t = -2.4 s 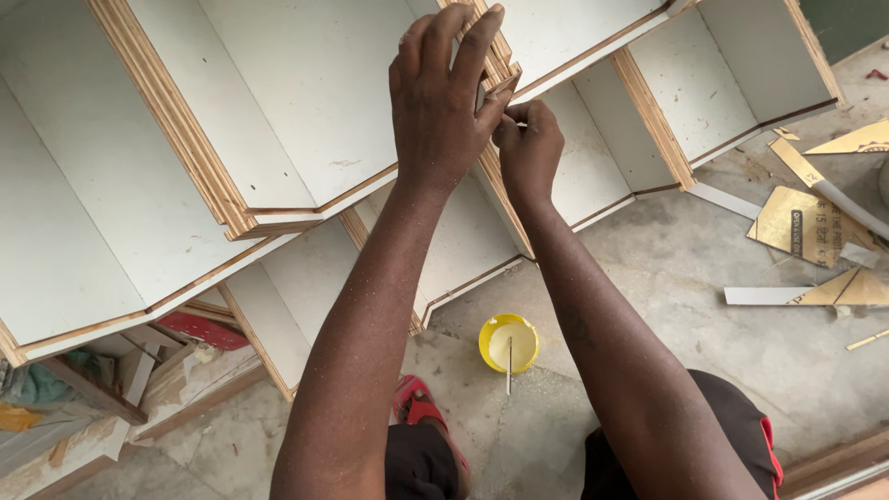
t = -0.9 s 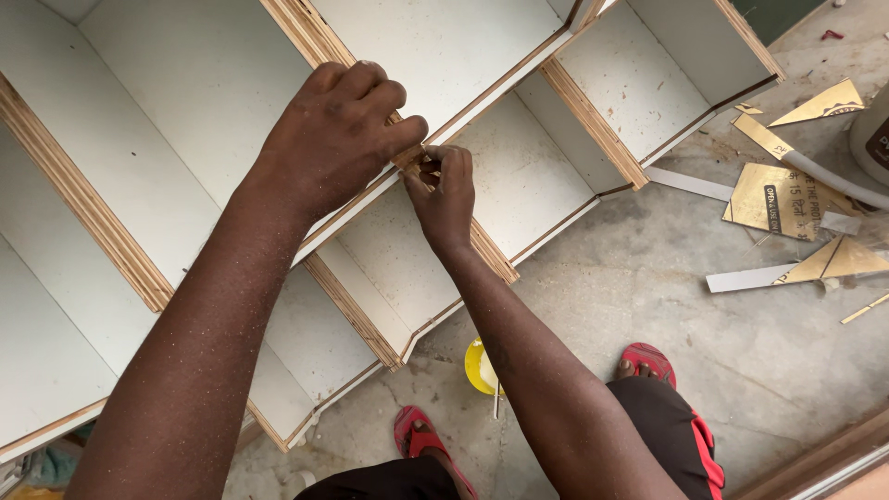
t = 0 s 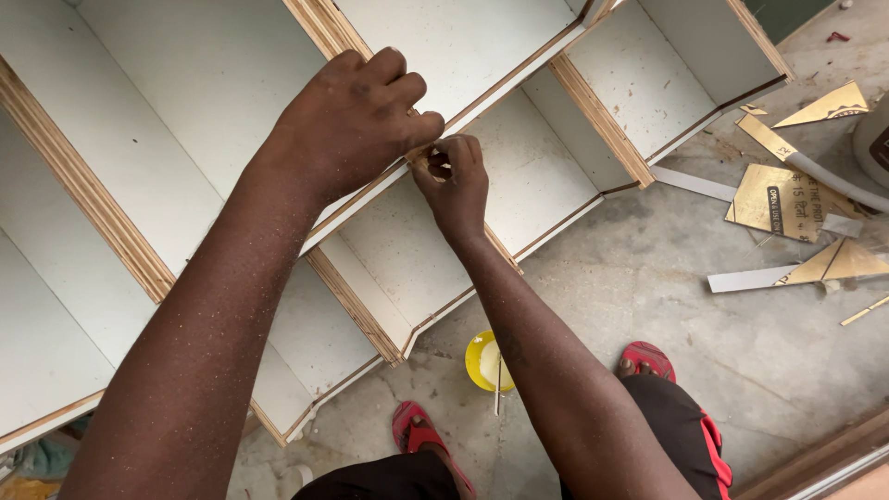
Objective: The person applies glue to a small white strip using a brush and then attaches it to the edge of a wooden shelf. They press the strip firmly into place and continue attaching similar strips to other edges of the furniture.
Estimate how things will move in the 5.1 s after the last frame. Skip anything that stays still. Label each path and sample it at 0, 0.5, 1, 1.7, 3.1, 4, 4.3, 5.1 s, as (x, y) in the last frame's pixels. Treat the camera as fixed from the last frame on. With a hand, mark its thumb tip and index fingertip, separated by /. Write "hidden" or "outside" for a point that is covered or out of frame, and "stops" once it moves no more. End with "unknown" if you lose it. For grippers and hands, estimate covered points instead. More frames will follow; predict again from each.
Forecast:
small laminate edge strip: (421, 156) (420, 157) (415, 151) (421, 150) (411, 157) (410, 128) (408, 129) (381, 122)
left hand: (408, 132)/(410, 129) (407, 131)/(413, 125) (393, 150)/(431, 87) (418, 127)/(409, 105) (412, 132)/(400, 70) (410, 151)/(382, 133) (409, 144)/(375, 132) (374, 129)/(348, 124)
right hand: (414, 160)/(434, 151) (414, 160)/(435, 152) (413, 161)/(433, 149) (409, 159)/(431, 148) (414, 193)/(430, 150) (421, 139)/(431, 126) (418, 137)/(427, 132) (389, 112)/(403, 100)

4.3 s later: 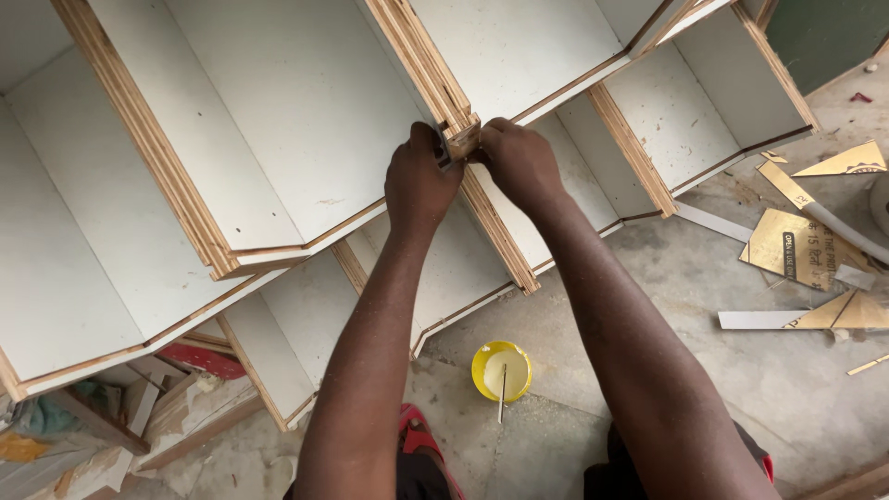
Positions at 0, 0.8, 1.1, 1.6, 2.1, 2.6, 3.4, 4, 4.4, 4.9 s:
small laminate edge strip: (464, 143) (453, 133) (454, 137) (458, 145) (472, 144) (470, 151) (467, 156) (472, 146) (472, 151) (474, 159)
left hand: (463, 157)/(435, 141) (445, 138)/(425, 129) (449, 137)/(429, 134) (449, 153)/(430, 148) (457, 165)/(441, 163) (461, 173)/(445, 172) (456, 178)/(442, 163) (451, 187)/(443, 163) (466, 182)/(447, 170) (462, 178)/(445, 170)
right hand: (471, 152)/(480, 148) (462, 124)/(476, 115) (465, 124)/(476, 116) (464, 139)/(483, 125) (472, 152)/(492, 140) (474, 162)/(489, 143) (472, 172)/(478, 144) (489, 149)/(492, 143) (486, 162)/(494, 148) (477, 170)/(486, 156)

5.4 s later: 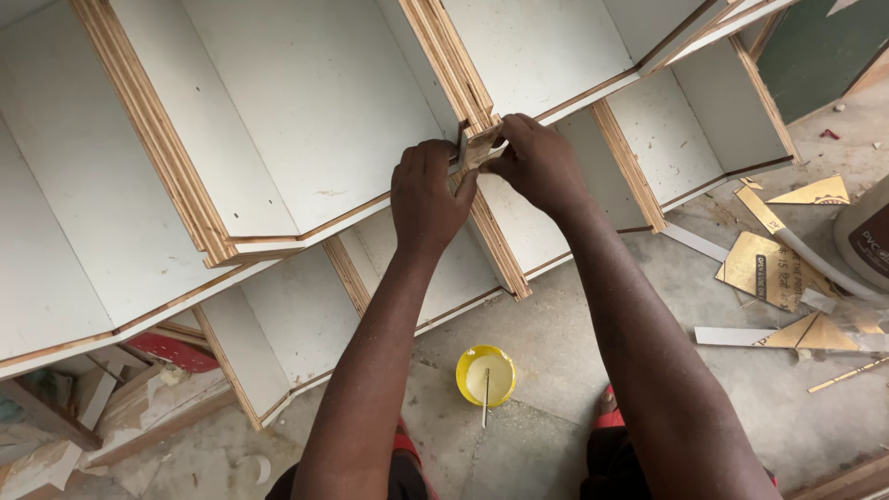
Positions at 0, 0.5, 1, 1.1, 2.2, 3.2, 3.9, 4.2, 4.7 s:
small laminate edge strip: (479, 150) (482, 145) (480, 142) (480, 143) (472, 142) (476, 161) (485, 164) stops
left hand: (472, 175)/(453, 153) (467, 163)/(451, 157) (469, 151)/(452, 149) (469, 151)/(452, 150) (470, 146)/(450, 145) (479, 175)/(453, 164) (479, 181)/(457, 165) stops
right hand: (484, 164)/(499, 143) (478, 154)/(499, 145) (481, 142)/(504, 133) (480, 142)/(504, 132) (483, 131)/(494, 127) (492, 163)/(503, 146) (491, 172)/(507, 159) stops

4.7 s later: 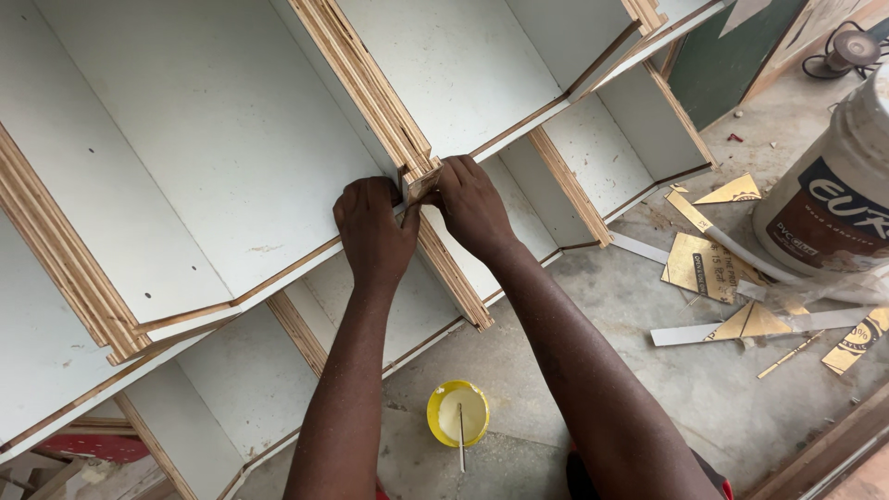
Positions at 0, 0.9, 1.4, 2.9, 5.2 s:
small laminate edge strip: (424, 186) (424, 185) (423, 190) (415, 191) (405, 162)
left hand: (415, 206)/(393, 191) (416, 209)/(396, 188) (414, 210)/(398, 194) (417, 203)/(392, 189) (407, 174)/(399, 140)
right hand: (429, 195)/(437, 180) (424, 199)/(436, 179) (426, 195)/(435, 179) (427, 193)/(434, 190) (423, 165)/(420, 139)

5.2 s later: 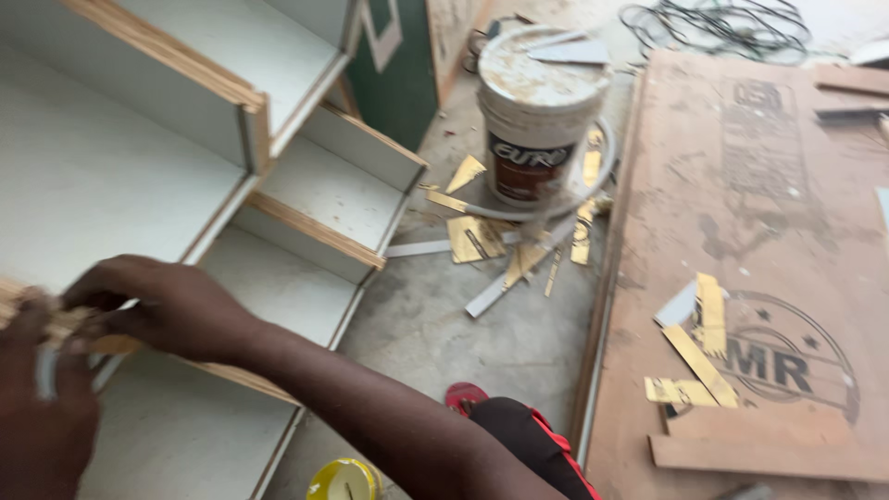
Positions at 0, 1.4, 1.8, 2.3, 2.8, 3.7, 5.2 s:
small laminate edge strip: (69, 331) (90, 294) (96, 292) (100, 298) (111, 308) (89, 310) (95, 309)
left hand: (86, 339)/(47, 313) (96, 302)/(19, 270) (100, 300)/(19, 267) (96, 313)/(9, 274) (116, 345)/(81, 346) (100, 339)/(58, 335) (119, 343)/(82, 334)
right hand: (94, 322)/(72, 299) (95, 275)/(97, 266) (110, 278)/(108, 265) (115, 300)/(111, 271) (88, 317)/(44, 274) (98, 308)/(120, 300) (100, 309)/(114, 303)

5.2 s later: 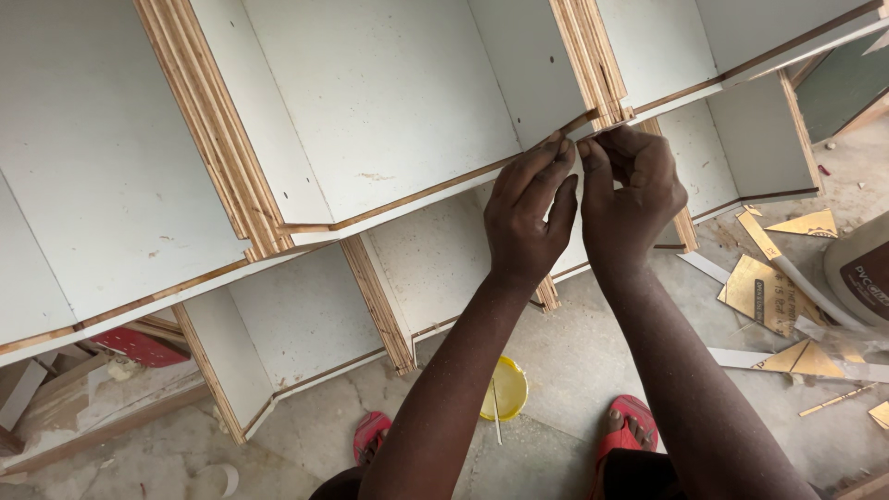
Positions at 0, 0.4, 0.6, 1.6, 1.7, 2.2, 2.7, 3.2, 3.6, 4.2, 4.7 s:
small laminate edge strip: (594, 135) (583, 136) (570, 143) (553, 131) (553, 132) (556, 134) (556, 132) (561, 135) (582, 134) (600, 135) (601, 133)
left hand: (570, 175)/(572, 147) (551, 169)/(550, 146) (540, 165)/(536, 147) (532, 181)/(531, 142) (531, 178)/(531, 141) (535, 170)/(534, 148) (544, 168)/(543, 140) (546, 166)/(546, 137) (566, 158)/(567, 138) (584, 162)/(586, 138) (583, 159)/(585, 138)
right hand: (591, 136)/(611, 142) (616, 128)/(620, 128) (602, 138)/(598, 137) (576, 157)/(565, 139) (576, 158)/(562, 140) (593, 150)/(575, 136) (587, 151)/(569, 136) (584, 139)/(578, 129) (632, 137)/(613, 125) (640, 150)/(626, 132) (636, 148)/(625, 133)

